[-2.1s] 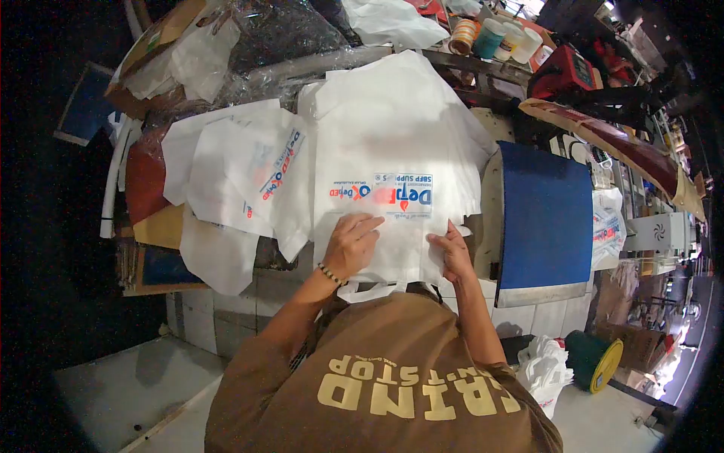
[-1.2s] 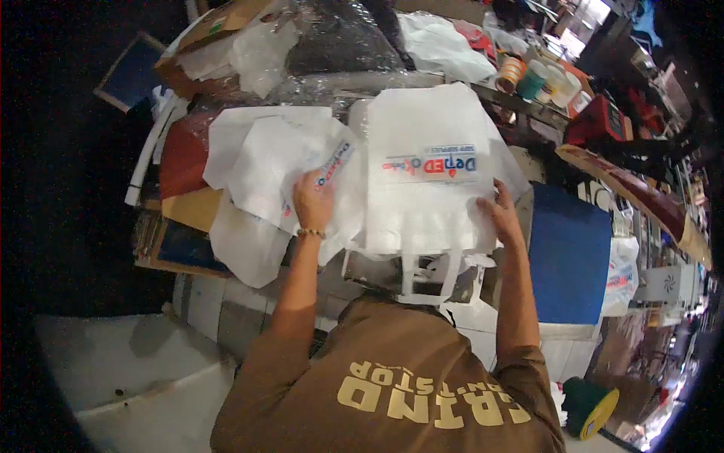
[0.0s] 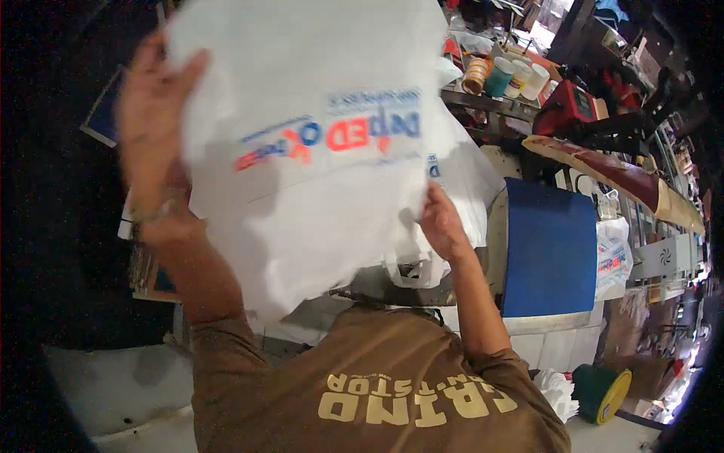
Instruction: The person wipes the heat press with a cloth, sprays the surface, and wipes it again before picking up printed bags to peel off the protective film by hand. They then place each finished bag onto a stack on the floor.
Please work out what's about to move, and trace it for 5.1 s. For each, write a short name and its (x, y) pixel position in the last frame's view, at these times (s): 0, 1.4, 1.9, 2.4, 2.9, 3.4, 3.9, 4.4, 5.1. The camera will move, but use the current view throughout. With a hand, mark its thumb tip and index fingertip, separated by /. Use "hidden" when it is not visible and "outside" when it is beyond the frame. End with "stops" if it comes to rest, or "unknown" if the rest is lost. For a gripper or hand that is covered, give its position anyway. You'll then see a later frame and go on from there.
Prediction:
white printed tote bag: (311, 142) (408, 210) (406, 214) (408, 219) (408, 221) (386, 194) (397, 191) hidden hidden
white printed tote bag: hidden (272, 198) (272, 198) (272, 198) (272, 198) (257, 202) (259, 188) (311, 163) (412, 223)
left hand: (200, 58)/(179, 31) (387, 214)/(388, 208) (441, 234)/(439, 225) (442, 241)/(441, 228) (433, 224)/(429, 224) (304, 195)/(292, 183) (221, 167)/(213, 165) outside (446, 246)/(445, 237)
right hand: (441, 212)/(419, 175) (443, 244)/(450, 231) (445, 250)/(446, 237) (444, 254)/(445, 239) (443, 255)/(444, 238) (442, 200)/(445, 187) (445, 205)/(464, 177) (430, 203)/(444, 140) (450, 257)/(460, 237)

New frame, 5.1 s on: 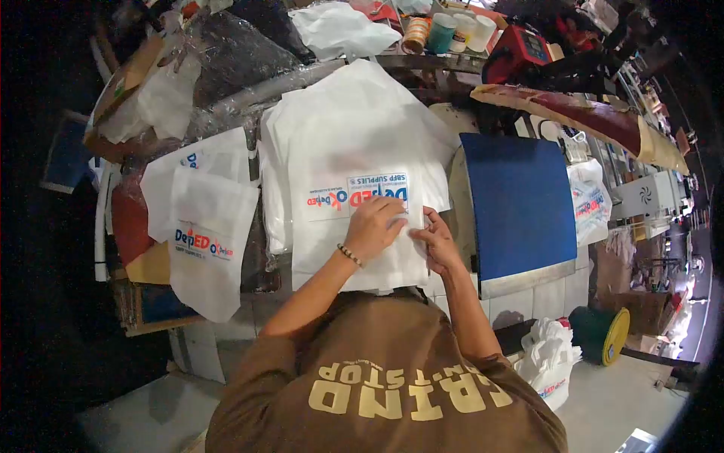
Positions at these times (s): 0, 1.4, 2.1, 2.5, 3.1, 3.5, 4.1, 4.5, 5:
white printed tote bag: (360, 202) (360, 212) (370, 215) (365, 211) (348, 212) (341, 212) (338, 211) (337, 214) (354, 213)
clear protective film: (360, 199) (360, 205) (363, 206) (360, 205) (359, 206) (359, 206) (368, 209) (381, 223) (391, 294)
left hand: (403, 218)/(400, 210) (381, 196)/(377, 198) (367, 183)/(364, 185) (324, 194)/(314, 178) (321, 196)/(316, 194) (338, 224)/(340, 225) (353, 239)/(354, 240) (372, 261)/(374, 260) (370, 280)/(371, 279)

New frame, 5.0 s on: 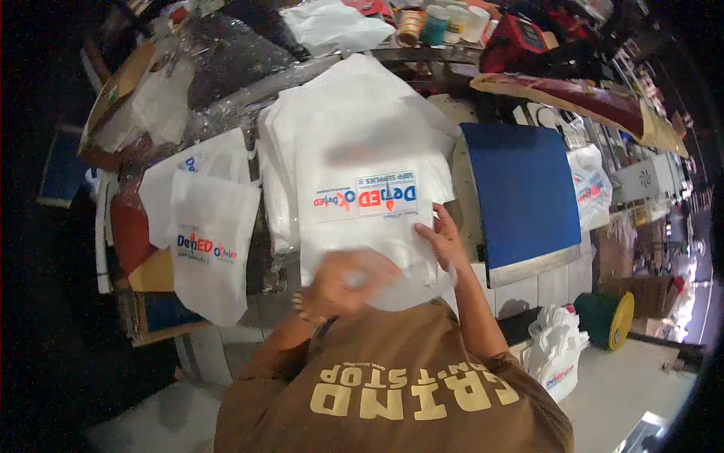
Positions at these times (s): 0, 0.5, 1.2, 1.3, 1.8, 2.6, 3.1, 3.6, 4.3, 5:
white printed tote bag: (366, 202) (385, 197) (586, 388) (584, 386) (569, 383) (558, 382) stops
white printed tote bag: (213, 246) (213, 246) (213, 246) (213, 246) (213, 246) (213, 246) (206, 242) (168, 300) (359, 191) (380, 197)
clear protective film: (402, 285) (251, 206) (386, 309) (395, 315) (429, 314) hidden hidden hidden hidden hidden
clear protective film: hidden hidden hidden hidden hidden hidden hidden hidden (358, 187) (379, 191)
left hand: (380, 272)/(381, 271) (239, 163)/(240, 153) (383, 261)/(384, 252) (389, 269)/(388, 257) (416, 275)/(420, 266) (441, 307)/(439, 297) (203, 278)/(179, 299) (160, 309)/(150, 302) (303, 97)/(291, 72) (349, 196)/(332, 168)
right hand: (417, 223)/(422, 203) (439, 262)/(487, 233) (531, 380)/(533, 389) (526, 379)/(526, 387) (510, 360)/(506, 371) (488, 332)/(484, 332) (469, 325)/(466, 317) (380, 292)/(372, 276) (414, 234)/(416, 208) (428, 240)/(433, 220)

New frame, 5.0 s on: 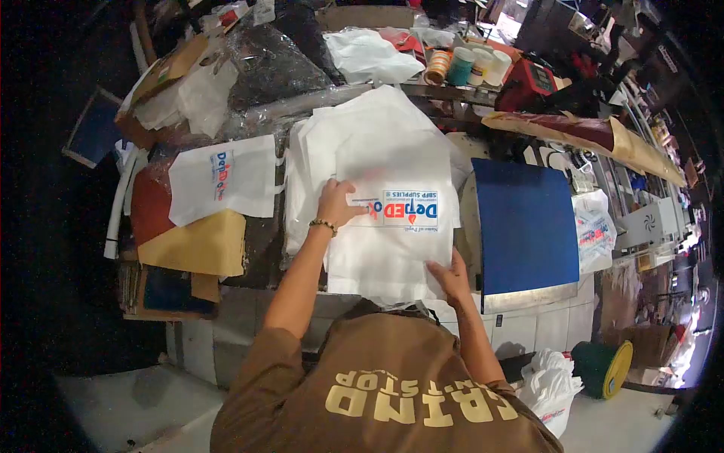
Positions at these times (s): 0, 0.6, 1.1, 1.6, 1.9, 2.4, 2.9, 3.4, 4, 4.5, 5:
white printed tote bag: (391, 213) (389, 215) (384, 214) (376, 221) (372, 224) (372, 226) (376, 228) (378, 232) (381, 236) stops
clear protective film: (391, 210) (391, 211) (385, 210) (379, 216) (379, 219) (380, 222) (379, 223) (378, 226) (377, 228) stops
left hand: (363, 210)/(352, 184) (368, 200)/(355, 173) (358, 199)/(348, 178) (346, 204)/(342, 196) (357, 228)/(362, 227) (363, 238)/(368, 236) (358, 226)/(359, 219) (415, 251)/(414, 240) (405, 233)/(400, 233) (392, 219)/(389, 220) (381, 207)/(379, 209)
right hand: (430, 260)/(437, 243) (430, 262)/(435, 240) (427, 258)/(436, 238) (427, 267)/(431, 245) (426, 269)/(431, 247) (426, 270)/(431, 248) (427, 271)/(432, 249) (422, 274)/(427, 247) stops

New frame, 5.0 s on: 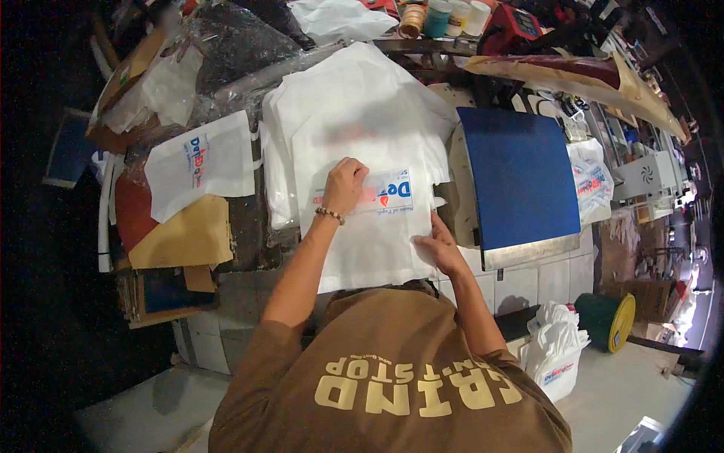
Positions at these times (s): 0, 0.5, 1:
left hand: (363, 167)/(362, 169) (358, 160)/(355, 161) (349, 152)/(345, 153)

